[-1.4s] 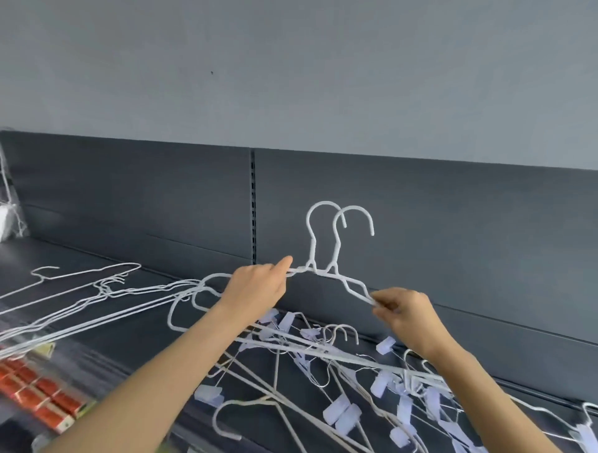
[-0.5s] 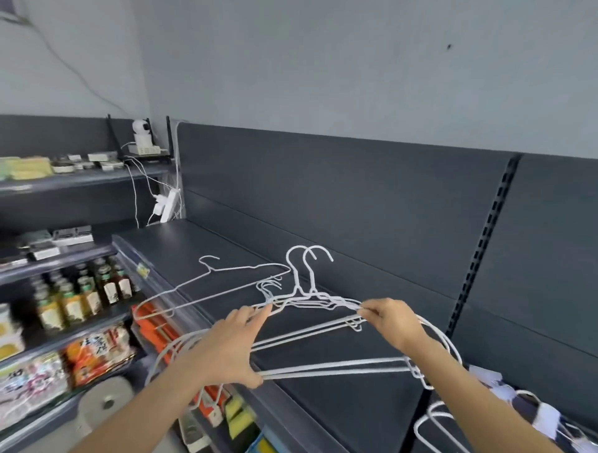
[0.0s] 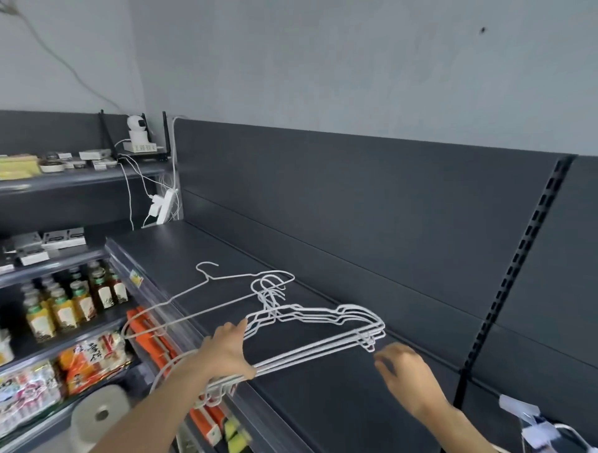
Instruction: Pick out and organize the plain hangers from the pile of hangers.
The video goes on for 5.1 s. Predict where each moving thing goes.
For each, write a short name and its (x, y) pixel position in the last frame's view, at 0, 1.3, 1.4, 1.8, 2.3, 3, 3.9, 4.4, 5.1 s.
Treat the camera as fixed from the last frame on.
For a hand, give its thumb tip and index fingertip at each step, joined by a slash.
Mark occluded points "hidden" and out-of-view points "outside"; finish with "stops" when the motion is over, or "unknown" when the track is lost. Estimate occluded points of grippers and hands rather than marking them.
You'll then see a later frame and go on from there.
left hand: (253, 373)/(245, 315) outside outside outside outside outside outside outside outside
right hand: (380, 358)/(380, 364) outside outside unknown

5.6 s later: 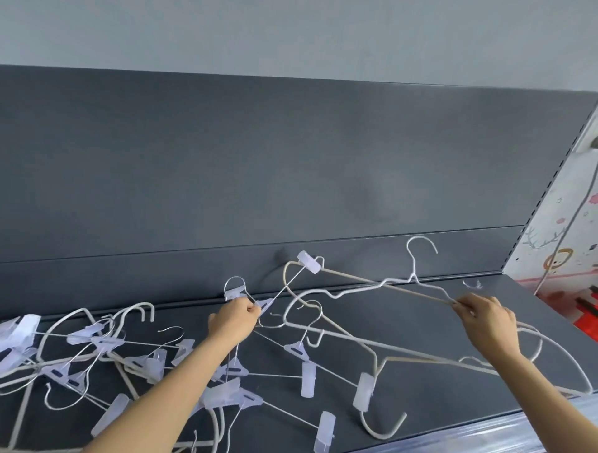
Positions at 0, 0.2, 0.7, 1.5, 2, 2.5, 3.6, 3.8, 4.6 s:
white plain hanger: (416, 318) (417, 328) (410, 335) (403, 318) (405, 318) (405, 316) (470, 326) stops
beige plain hanger: (388, 324) (388, 324) (388, 324) (388, 324) (388, 324) (388, 324) (400, 327) (400, 323) (417, 312)
wire clip hanger: (260, 306) (264, 315) (279, 324) (269, 313) (284, 303) (282, 316) (280, 332) (284, 329) (265, 332)
wire clip hanger: (296, 350) (296, 350) (296, 350) (296, 350) (296, 350) (296, 350) (296, 350) (312, 344) (286, 355)
left hand: (250, 303)/(245, 320) (248, 314)/(249, 327) (285, 314)/(292, 320) (268, 307)/(268, 315) (293, 295)/(289, 307) (287, 312)/(283, 318) (320, 340)/(310, 331) (308, 326)/(310, 334) (286, 332)/(289, 340)
right hand: (457, 305)/(458, 313) (455, 323)/(456, 332) (455, 333)/(449, 333) (360, 331)/(360, 334) (353, 328)/(351, 331) (358, 324)/(354, 329) (366, 346)/(366, 347) (374, 344)/(368, 345) (402, 343)/(399, 348)

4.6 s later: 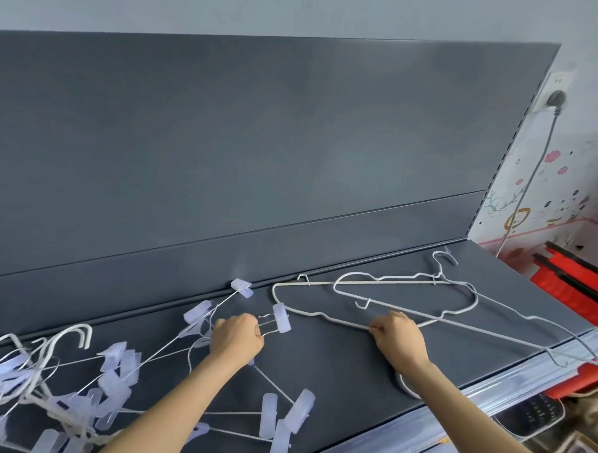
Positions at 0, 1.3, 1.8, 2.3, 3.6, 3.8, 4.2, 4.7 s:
white plain hanger: (448, 301) (519, 263) outside (219, 375) hidden hidden hidden hidden
beige plain hanger: (378, 304) (397, 287) (490, 286) (213, 331) hidden hidden outside hidden
wire clip hanger: (224, 336) (246, 325) hidden hidden hidden hidden hidden hidden
wire clip hanger: (248, 360) (267, 340) hidden hidden hidden hidden hidden hidden
left hand: (251, 330)/(254, 339) (385, 286)/(389, 290) (433, 226)/(440, 229) (150, 252)/(168, 254) unknown
right hand: (373, 325)/(370, 330) (566, 276)/(558, 276) outside (345, 258)/(343, 272) unknown

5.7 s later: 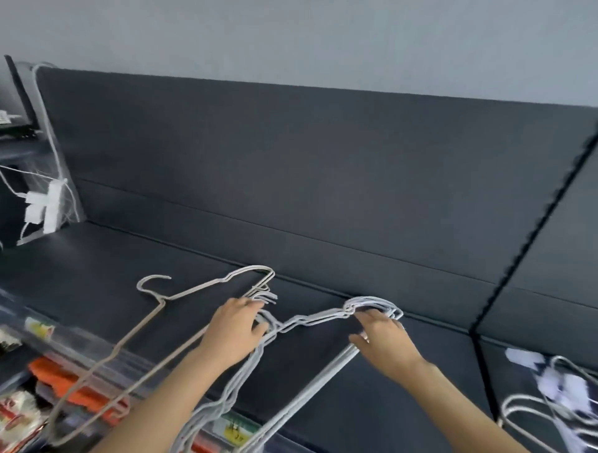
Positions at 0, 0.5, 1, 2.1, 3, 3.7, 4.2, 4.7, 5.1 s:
left hand: (266, 315)/(265, 294) (483, 397)/(470, 367) outside outside outside outside outside outside outside
right hand: (350, 329)/(353, 308) outside outside outside outside outside outside outside outside

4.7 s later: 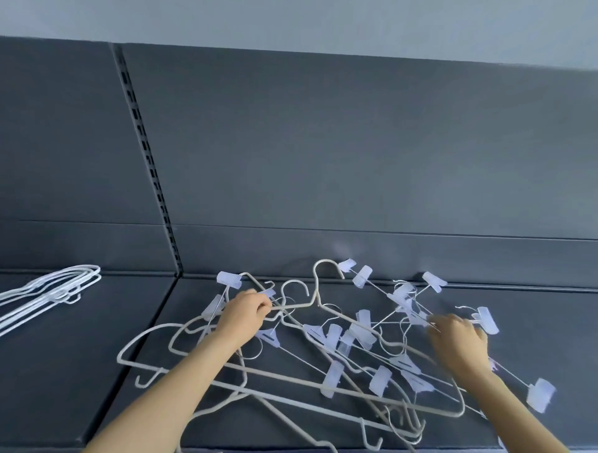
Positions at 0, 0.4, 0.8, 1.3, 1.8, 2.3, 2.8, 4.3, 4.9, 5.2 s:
beige plain hanger: (316, 344) (303, 307) (322, 289) (358, 293) (450, 253) (462, 229) (315, 273) outside outside outside
wire clip hanger: (220, 332) (220, 332) (213, 302) (234, 272) (346, 313) (383, 320) hidden hidden hidden hidden
left hand: (264, 301)/(267, 309) (253, 268)/(259, 269) (214, 308)/(203, 311) (222, 285)/(223, 292) (333, 308)/(336, 318) (359, 298)/(364, 291) (253, 319)/(234, 239) outside outside (56, 317)/(69, 300)
right hand: (435, 329)/(428, 338) (366, 298)/(363, 308) (371, 278)/(370, 288) (409, 289)/(402, 295) (517, 268)/(506, 274) (539, 243)/(527, 256) (378, 254)/(369, 255) outside (34, 323)/(56, 299) (136, 326)/(150, 315)

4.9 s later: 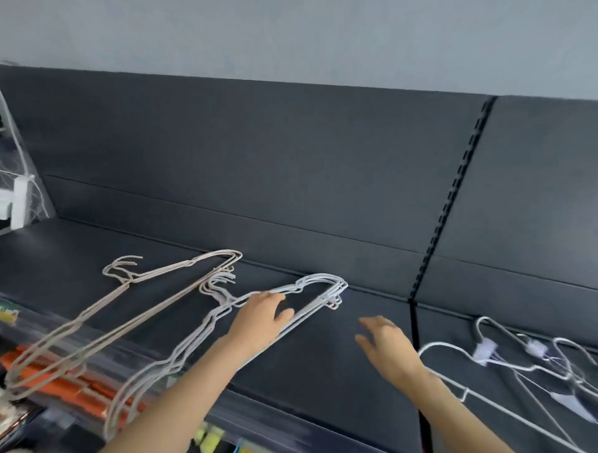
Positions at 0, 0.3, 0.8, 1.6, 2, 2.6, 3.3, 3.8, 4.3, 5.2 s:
white plain hanger: (547, 402) (547, 402) (547, 402) (551, 419) (546, 394) (539, 387) (511, 420) (517, 415) (529, 417) (406, 336)
wire clip hanger: (570, 407) (570, 407) (570, 407) (570, 407) (570, 407) (570, 407) (577, 408) outside outside hidden
left hand: (288, 305)/(281, 295) (386, 331)/(376, 314) (556, 399)/(534, 381) (526, 358)/(526, 363) (519, 340)/(520, 348) (516, 336)/(521, 343) (495, 350)/(506, 360) (498, 353)/(504, 356) (505, 355)/(523, 366) (384, 300)/(392, 309)
right hand: (357, 329)/(358, 309) (461, 360)/(458, 350) outside outside outside outside outside outside outside outside/(559, 422)

